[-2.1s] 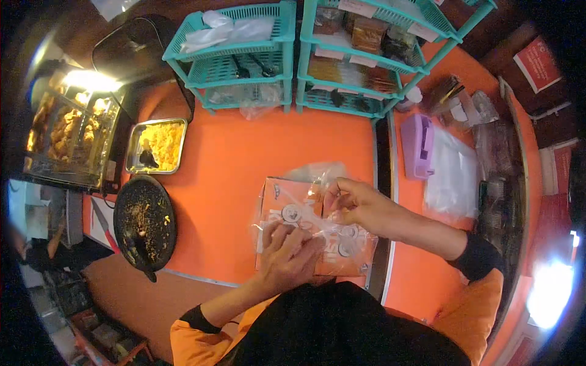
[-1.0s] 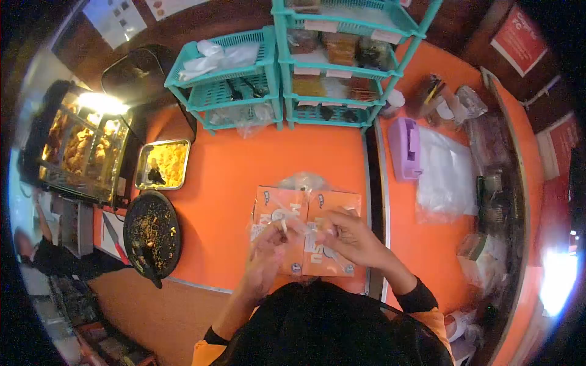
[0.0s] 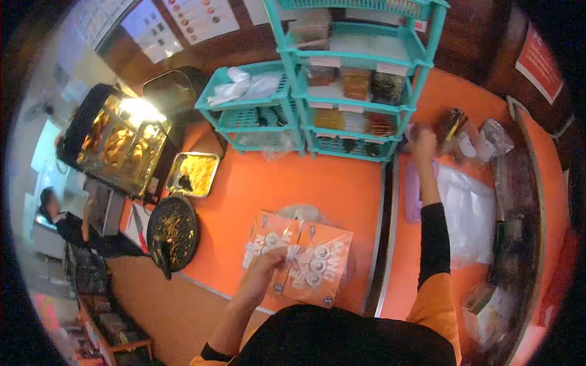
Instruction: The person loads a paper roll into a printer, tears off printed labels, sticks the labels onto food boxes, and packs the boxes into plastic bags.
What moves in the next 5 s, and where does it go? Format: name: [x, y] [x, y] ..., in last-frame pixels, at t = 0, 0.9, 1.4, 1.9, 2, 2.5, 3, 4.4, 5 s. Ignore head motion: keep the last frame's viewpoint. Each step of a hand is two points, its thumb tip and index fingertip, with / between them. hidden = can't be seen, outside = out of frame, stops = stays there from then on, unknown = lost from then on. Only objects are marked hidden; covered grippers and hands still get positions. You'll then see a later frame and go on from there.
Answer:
thin white cable tie: hidden [309, 245] [281, 247] [288, 244] [291, 243] [292, 243] [289, 244] hidden hidden
left hand: [284, 254]/[296, 254] [286, 261]/[289, 255] [283, 247]/[283, 241] [284, 245]/[286, 240] [285, 244]/[287, 239] [288, 243]/[290, 240] [288, 243]/[289, 239] [282, 260]/[284, 249] [449, 242]/[465, 238]
right hand: [415, 135]/[416, 129] [316, 241]/[317, 234] [295, 241]/[293, 234] [299, 239]/[297, 232] [299, 239]/[297, 232] [301, 238]/[300, 232] [297, 241]/[297, 237] [470, 230]/[470, 225] [500, 241]/[495, 241]

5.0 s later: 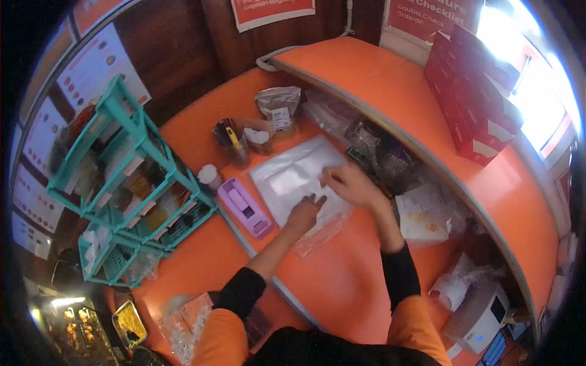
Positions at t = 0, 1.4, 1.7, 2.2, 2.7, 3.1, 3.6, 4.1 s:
clear plastic bag: [300, 186] [318, 186] [298, 308] outside outside outside outside outside
left hand: [312, 215]/[323, 198] [298, 204]/[298, 195] outside/[263, 331] outside outside outside outside outside
right hand: [325, 181]/[325, 183] [334, 113]/[335, 117] outside outside outside outside outside/[243, 363] outside

